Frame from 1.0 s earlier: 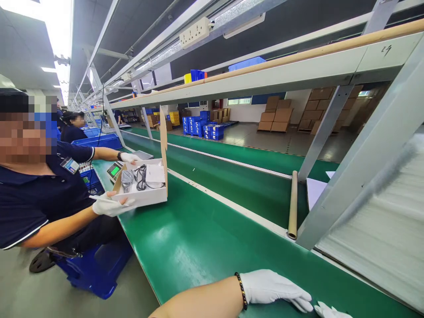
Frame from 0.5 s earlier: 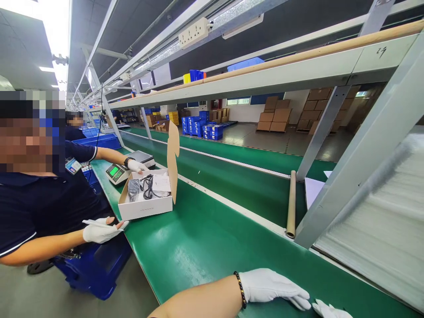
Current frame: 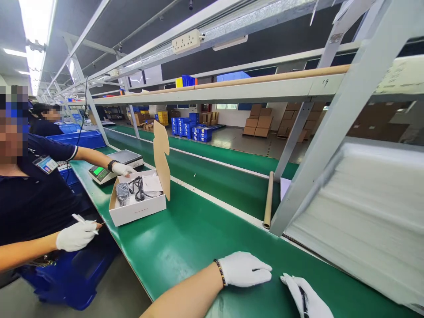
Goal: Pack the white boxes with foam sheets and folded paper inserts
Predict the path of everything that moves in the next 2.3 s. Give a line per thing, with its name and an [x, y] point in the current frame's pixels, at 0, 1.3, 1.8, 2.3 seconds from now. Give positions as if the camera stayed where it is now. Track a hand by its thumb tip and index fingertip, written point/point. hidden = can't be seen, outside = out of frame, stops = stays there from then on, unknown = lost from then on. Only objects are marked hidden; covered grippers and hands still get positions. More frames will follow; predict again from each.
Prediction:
white cardboard box with hinged lid: [139, 196] [257, 308] outside outside
black pen: [304, 301] outside outside outside
left hand: [272, 276]/[274, 274] [203, 188]/[196, 172] unknown
right hand: [288, 280]/[286, 281] outside unknown

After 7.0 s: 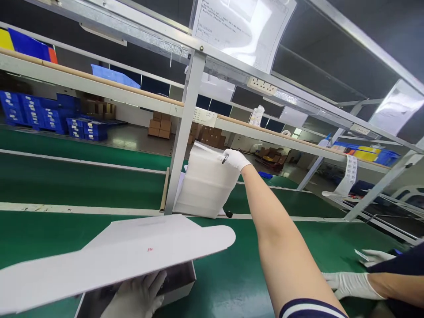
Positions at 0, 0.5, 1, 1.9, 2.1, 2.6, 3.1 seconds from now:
white cardboard box with hinged lid: [139, 269] [145, 262] [145, 262] [145, 262] [145, 262] [146, 253] [148, 248]
white foam sheet: [211, 150] [206, 196] outside [149, 250] [151, 240] [149, 238] hidden
black pen: [225, 159] hidden hidden [156, 268] [154, 264] outside [189, 253]
left hand: [156, 290]/[165, 270] [153, 306]/[165, 273] outside/[95, 294] [68, 281]/[83, 256] [95, 295]/[104, 268] [127, 265]/[137, 243] [120, 244]/[125, 230]

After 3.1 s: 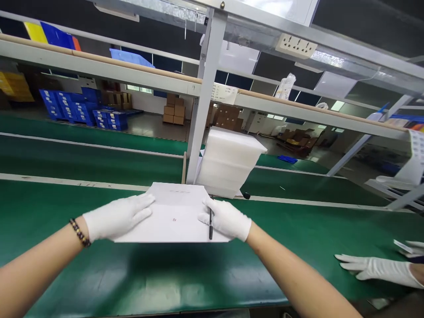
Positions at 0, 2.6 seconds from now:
white cardboard box with hinged lid: [176, 216] [173, 229]
black pen: [211, 224] [210, 252]
left hand: [153, 212]/[155, 203] [147, 235]/[146, 229]
right hand: [201, 219]/[205, 216] [203, 241]/[208, 244]

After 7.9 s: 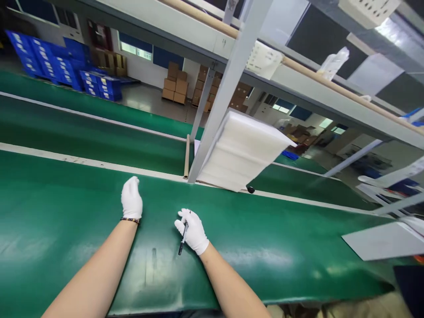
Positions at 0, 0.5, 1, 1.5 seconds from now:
black pen: [183, 238] [187, 231] [192, 226] hidden
small white paper strip: [138, 180] [140, 194] hidden hidden
left hand: [132, 179]/[140, 180] [154, 196]/[144, 207] [158, 197]/[153, 187] [181, 207]/[179, 196]
right hand: [176, 220]/[179, 223] [181, 212]/[187, 222] [186, 210]/[179, 208] unknown

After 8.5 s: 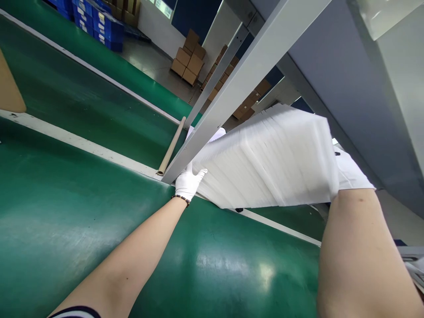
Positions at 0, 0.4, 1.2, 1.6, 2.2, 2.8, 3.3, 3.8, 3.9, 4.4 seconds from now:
left hand: [205, 168]/[190, 155] [204, 168]/[190, 158] [212, 177]/[203, 172] [202, 172]/[204, 157] [204, 176]/[209, 163] [213, 170]/[215, 160] [209, 173]/[228, 160] [210, 175]/[222, 160] [212, 174]/[223, 160] [221, 167]/[241, 156]
right hand: [316, 157]/[318, 154] [315, 152]/[316, 153] [313, 151]/[316, 155] [311, 150]/[315, 153] [313, 151]/[316, 153] [310, 152]/[314, 154] [314, 155]/[315, 154] unknown

